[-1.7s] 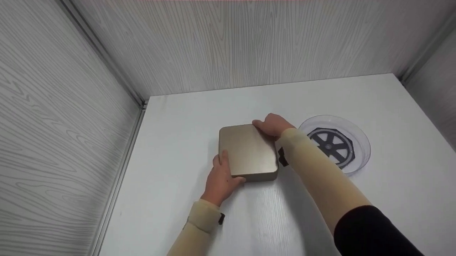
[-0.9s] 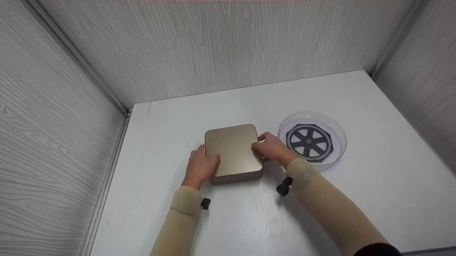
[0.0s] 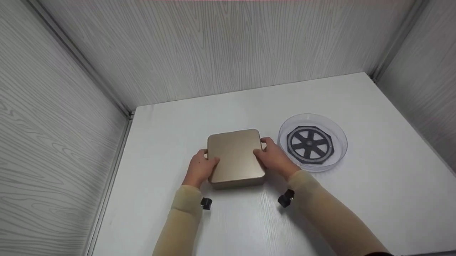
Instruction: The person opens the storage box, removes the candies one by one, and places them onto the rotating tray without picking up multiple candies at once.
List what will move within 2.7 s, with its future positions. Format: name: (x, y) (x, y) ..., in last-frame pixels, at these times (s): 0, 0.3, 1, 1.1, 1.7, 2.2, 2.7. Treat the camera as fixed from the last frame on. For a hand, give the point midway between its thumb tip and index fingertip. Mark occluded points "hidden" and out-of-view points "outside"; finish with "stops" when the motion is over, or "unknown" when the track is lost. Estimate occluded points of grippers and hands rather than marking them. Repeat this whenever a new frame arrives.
gold square tin lid: (236, 156) (230, 154) (182, 161) (175, 164) (166, 177) stops
left hand: (210, 150) (203, 150) (157, 157) (150, 159) (142, 173) (146, 175) (146, 173)
right hand: (255, 141) (250, 138) (203, 143) (197, 146) (182, 176) (184, 179) (186, 176)

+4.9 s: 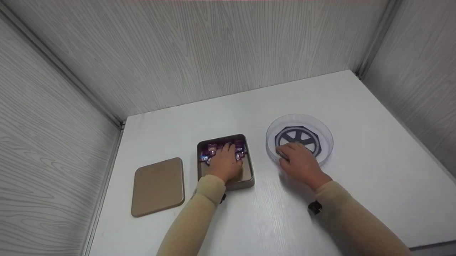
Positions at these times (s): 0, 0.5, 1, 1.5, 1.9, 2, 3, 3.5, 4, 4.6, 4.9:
purple wrapped candy: hidden hidden hidden hidden (232, 156) (234, 155) (256, 164) (266, 158) (295, 146) stops
left hand: (234, 148) (231, 149) (232, 152) (227, 150) (229, 154) (232, 154) (254, 160) (253, 159) (242, 161) (234, 162) (230, 161)
right hand: (276, 149) (275, 150) (273, 152) (271, 152) (265, 152) (263, 152) (255, 162) (267, 156) (296, 143) (295, 141) (286, 145)

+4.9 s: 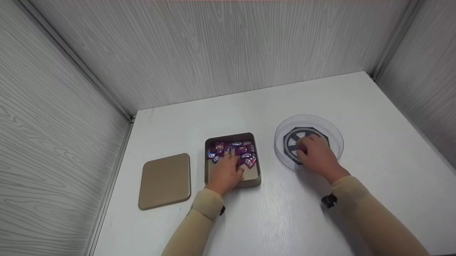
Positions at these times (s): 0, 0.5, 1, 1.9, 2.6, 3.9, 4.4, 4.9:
purple wrapped candy: hidden hidden hidden (241, 152) (242, 151) (264, 158) (269, 159) (289, 149)
left hand: (238, 160) (237, 159) (235, 160) (239, 154) (241, 153) (261, 157) (264, 159) (258, 160)
right hand: (295, 145) (286, 150) (281, 154) (275, 155) (271, 156) (260, 160) (264, 158) (285, 147)

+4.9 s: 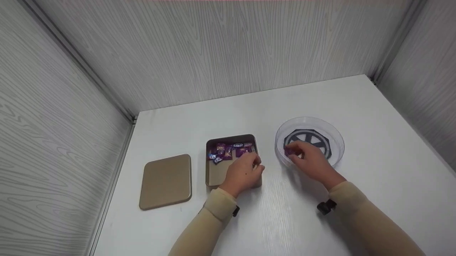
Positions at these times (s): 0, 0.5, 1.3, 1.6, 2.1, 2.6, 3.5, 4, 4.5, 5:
purple wrapped candy: (290, 151) (312, 143) (314, 144) hidden hidden hidden (318, 146) stops
purple wrapped candy: hidden hidden hidden hidden hidden (246, 168) (244, 160) (251, 161) (263, 165) (271, 167)
left hand: (258, 162) (250, 162) (245, 160) (246, 159) (247, 164) (244, 164) (244, 158) (253, 158) (263, 161) (269, 163)
right hand: (285, 148) (313, 140) (308, 143) (302, 145) (293, 147) (290, 149) (279, 158) (266, 163) (262, 169) (272, 167)

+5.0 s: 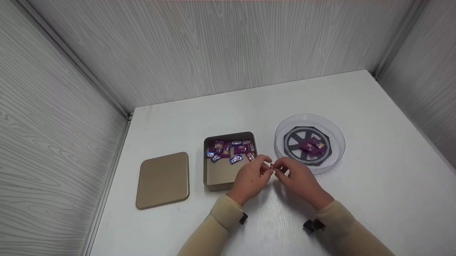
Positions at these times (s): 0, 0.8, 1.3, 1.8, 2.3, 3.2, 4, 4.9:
purple wrapped candy: (271, 166) (303, 152) (301, 154) (304, 156) stops
purple wrapped candy: (236, 159) (236, 159) (236, 159) (236, 159) (236, 159) (236, 162) (251, 162) (271, 167)
left hand: (268, 162) (253, 159) (246, 159) (238, 157) (240, 163) (232, 159) (250, 157) (266, 161)
right hand: (272, 166) (301, 149) (299, 152) (296, 151) (293, 151) (288, 155) (262, 165) (267, 167)

